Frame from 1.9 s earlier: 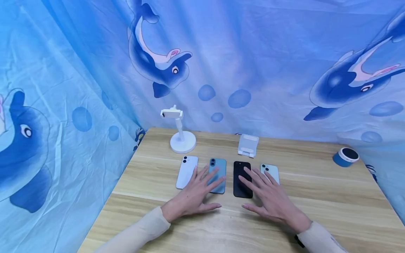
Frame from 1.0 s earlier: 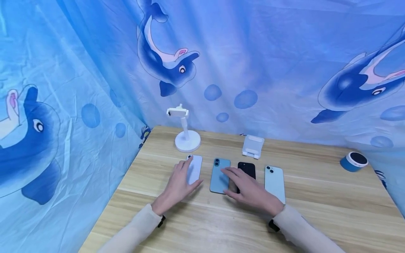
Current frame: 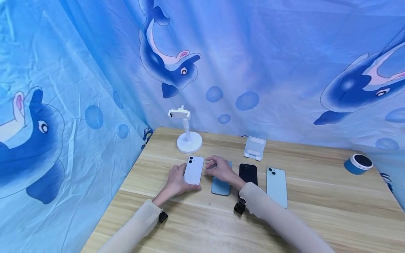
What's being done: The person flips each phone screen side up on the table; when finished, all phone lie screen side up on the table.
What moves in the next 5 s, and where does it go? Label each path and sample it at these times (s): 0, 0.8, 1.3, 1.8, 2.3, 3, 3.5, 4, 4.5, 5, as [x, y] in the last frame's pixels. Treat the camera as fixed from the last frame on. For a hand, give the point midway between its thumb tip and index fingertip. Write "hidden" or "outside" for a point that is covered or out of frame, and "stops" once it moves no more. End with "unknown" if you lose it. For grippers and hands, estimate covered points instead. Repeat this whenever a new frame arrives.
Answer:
left hand: [190, 177] [191, 176] [191, 177] [192, 176] [190, 175] [190, 175] [190, 172] [186, 171] [182, 170] [179, 172]
right hand: [201, 167] [198, 167] [198, 168] [197, 167] [198, 162] [197, 163] [194, 162] [192, 162] stops

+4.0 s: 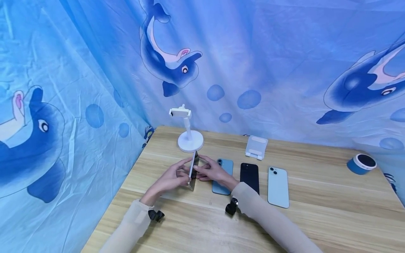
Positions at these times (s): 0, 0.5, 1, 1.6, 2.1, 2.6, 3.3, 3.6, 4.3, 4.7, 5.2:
left hand: [187, 170] [183, 169] [180, 171] [180, 173] [180, 174] [180, 173] [179, 173] [179, 172] [197, 166] [208, 170] [213, 175]
right hand: [193, 161] [191, 163] [191, 164] [193, 166] [194, 166] [194, 167] [194, 171] [195, 172] [218, 167] [225, 168] [227, 170]

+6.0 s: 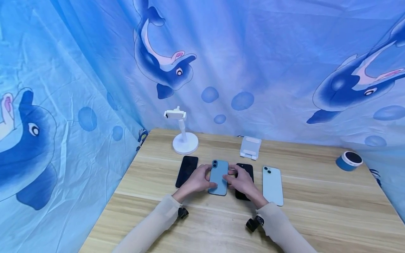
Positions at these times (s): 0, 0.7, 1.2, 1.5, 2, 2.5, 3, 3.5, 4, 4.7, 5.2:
left hand: [211, 177] [219, 180] [223, 183] [223, 183] [222, 184] [222, 183] [221, 185] [221, 183] [220, 182] [220, 175] [218, 173]

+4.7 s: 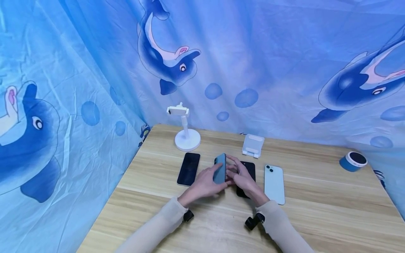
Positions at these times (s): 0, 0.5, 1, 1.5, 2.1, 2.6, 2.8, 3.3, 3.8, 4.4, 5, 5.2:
left hand: [222, 173] [220, 171] [217, 171] [212, 171] [207, 174] [206, 176] [205, 177] [206, 177] [206, 177] [206, 174] [225, 173] [231, 175]
right hand: [224, 164] [223, 162] [220, 162] [216, 164] [214, 168] [214, 169] [214, 169] [214, 169] [215, 170] [220, 171] [238, 172] [243, 174]

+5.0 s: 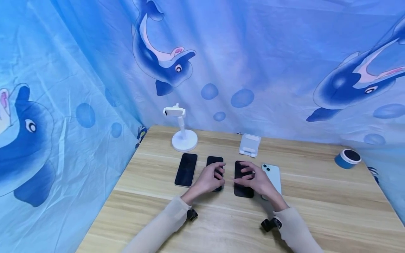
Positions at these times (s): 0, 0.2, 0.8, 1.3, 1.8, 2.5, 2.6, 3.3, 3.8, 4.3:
left hand: [222, 173] [228, 175] [235, 178] [239, 179] [247, 187] stops
right hand: [235, 172] [240, 173] [246, 175] [248, 173] [250, 170] [251, 168] [251, 168] [251, 174] stops

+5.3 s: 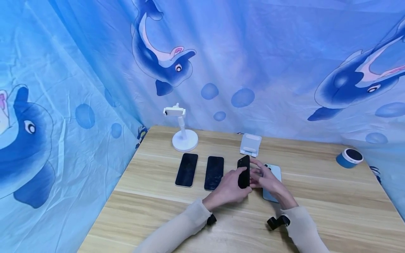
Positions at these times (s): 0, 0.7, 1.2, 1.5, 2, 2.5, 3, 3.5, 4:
left hand: [246, 179] [242, 175] [237, 176] [234, 177] [231, 178] [231, 179] [233, 181] stops
right hand: [246, 167] [244, 168] [241, 170] [242, 172] [242, 174] stops

